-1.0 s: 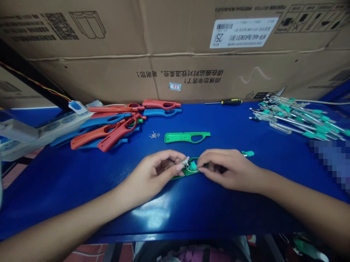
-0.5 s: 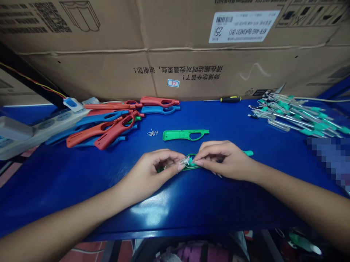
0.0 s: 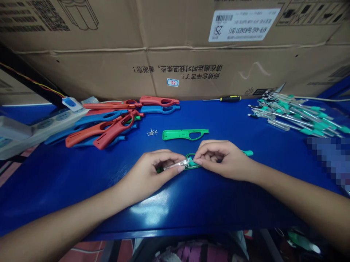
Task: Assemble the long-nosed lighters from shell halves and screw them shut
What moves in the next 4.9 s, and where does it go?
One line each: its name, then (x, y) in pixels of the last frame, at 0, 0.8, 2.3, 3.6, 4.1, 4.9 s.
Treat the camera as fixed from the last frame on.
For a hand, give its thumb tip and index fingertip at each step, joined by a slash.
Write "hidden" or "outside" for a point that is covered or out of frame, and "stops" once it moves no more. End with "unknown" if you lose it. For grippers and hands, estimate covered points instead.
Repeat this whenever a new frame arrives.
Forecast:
right hand: (195, 162)/(195, 164) (195, 163)/(196, 165) (194, 164)/(194, 167) (193, 159)/(192, 162) (194, 159)/(194, 161) (195, 154)/(193, 155)

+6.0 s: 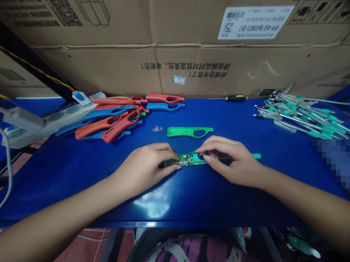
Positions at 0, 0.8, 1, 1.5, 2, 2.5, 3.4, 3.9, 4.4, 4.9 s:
left hand: (179, 167)/(182, 163) (181, 163)/(182, 162) (181, 163)/(182, 162) (181, 163)/(184, 162) (182, 160)/(185, 161) (181, 162)/(184, 161) (184, 165)/(185, 162) (179, 159)/(183, 157) stops
right hand: (205, 159)/(196, 155) (203, 178)/(185, 166) (202, 179)/(185, 166) (203, 166)/(189, 155) (200, 171)/(188, 162) (205, 162)/(194, 149) (205, 163)/(198, 151) (206, 160)/(199, 148) (206, 160)/(201, 148) (208, 156)/(200, 144)

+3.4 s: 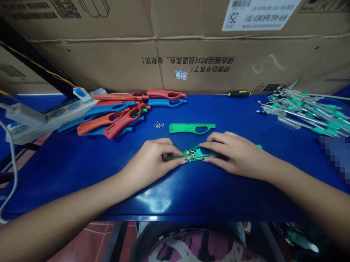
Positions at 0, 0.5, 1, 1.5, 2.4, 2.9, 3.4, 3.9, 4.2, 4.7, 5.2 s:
green lighter shell half (body): (190, 155) (190, 152) (191, 152) (191, 152) (194, 152) stops
lighter mechanism with clear tank and metal nozzle: (199, 153) (200, 150) (201, 150) (201, 150) (202, 150) (202, 150) stops
green lighter shell half (cover): (191, 128) (191, 128) (191, 128) (191, 128) (191, 128) (191, 128) (191, 128) (191, 128) (193, 128) (196, 127) (204, 129)
left hand: (185, 161)/(186, 158) (180, 155)/(185, 154) (181, 156)/(184, 155) (180, 156)/(183, 154) (184, 159)/(190, 153) (184, 158)/(192, 152) (184, 157)/(188, 152) (185, 156)/(189, 153) (185, 156)/(190, 151) (178, 143)/(187, 131) (179, 145)/(186, 140)
right hand: (207, 159)/(199, 147) (208, 156)/(201, 145) (208, 157)/(203, 145) (210, 152)/(202, 140) (211, 157)/(211, 155) (212, 154)/(211, 154) (213, 154)/(211, 155) (212, 153)/(209, 153) (218, 136)/(208, 135) (221, 130)/(222, 130) (223, 138)/(218, 136)

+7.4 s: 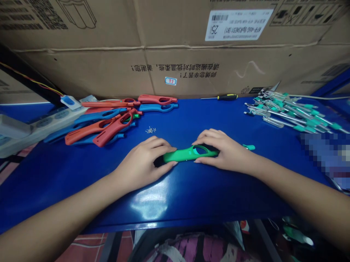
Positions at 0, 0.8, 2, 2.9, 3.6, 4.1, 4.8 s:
green lighter shell half (body): (188, 158) (184, 156) (186, 152) (184, 163) (183, 156) (188, 160) (172, 148)
green lighter shell half (cover): (187, 154) (184, 153) (187, 150) (184, 161) (183, 153) (188, 157) (172, 146)
left hand: (176, 162)/(178, 152) (176, 162)/(179, 150) (174, 158)/(174, 152) (181, 171)/(182, 161) (177, 162)/(181, 151) (179, 165)/(183, 154) (168, 153)/(171, 147)
right hand: (196, 162)/(192, 148) (198, 157)/(192, 148) (199, 154)/(199, 147) (198, 167)/(193, 159) (204, 155)/(202, 151) (198, 162)/(194, 150) (223, 136)/(218, 136)

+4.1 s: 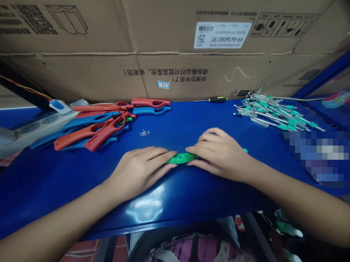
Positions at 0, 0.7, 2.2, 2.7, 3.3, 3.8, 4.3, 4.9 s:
green lighter shell half (body): (180, 160) (165, 150) (177, 167) (176, 169) (170, 174) (176, 152) stops
green lighter shell half (cover): (180, 157) (165, 147) (177, 166) (176, 167) (170, 172) (176, 149) stops
left hand: (173, 166)/(176, 155) (162, 155)/(165, 149) (181, 173)/(180, 162) (180, 171)/(175, 169) (183, 174)/(180, 178) (168, 161)/(168, 146) (165, 157)/(170, 146) (164, 157)/(170, 145)
right hand: (190, 162)/(187, 151) (214, 137)/(209, 137) (189, 164)/(187, 158) (193, 162)/(187, 160) (190, 169)/(188, 167) (201, 146)/(198, 144) (202, 146)/(202, 145) (225, 104)/(223, 97)

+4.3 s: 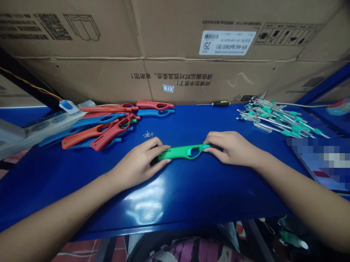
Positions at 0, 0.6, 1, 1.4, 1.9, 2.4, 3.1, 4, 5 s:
green lighter shell half (body): (180, 154) (181, 154) (183, 154) (184, 157) (187, 161) (188, 161) (197, 165) (194, 164) (183, 169)
green lighter shell half (cover): (180, 151) (181, 152) (183, 152) (184, 154) (187, 158) (188, 158) (197, 162) (194, 162) (183, 167)
black and yellow screwdriver: (217, 104) (217, 104) (216, 104) (207, 99) (152, 113) (157, 107) (204, 138) (199, 141) (174, 139)
left hand: (168, 159)/(173, 149) (167, 159)/(173, 147) (168, 161)/(175, 147) (171, 162)/(178, 149) (175, 170)/(180, 155) (175, 170)/(180, 155) (178, 172)/(181, 154) (176, 167)/(177, 167) (180, 178)/(180, 178)
right hand: (205, 150)/(205, 149) (228, 109)/(226, 101) (223, 110)/(222, 104) (212, 101)/(213, 100) (166, 106)/(170, 105) (186, 100)/(188, 100) (206, 124)/(208, 122) (203, 127)/(207, 126) (169, 149)/(157, 115)

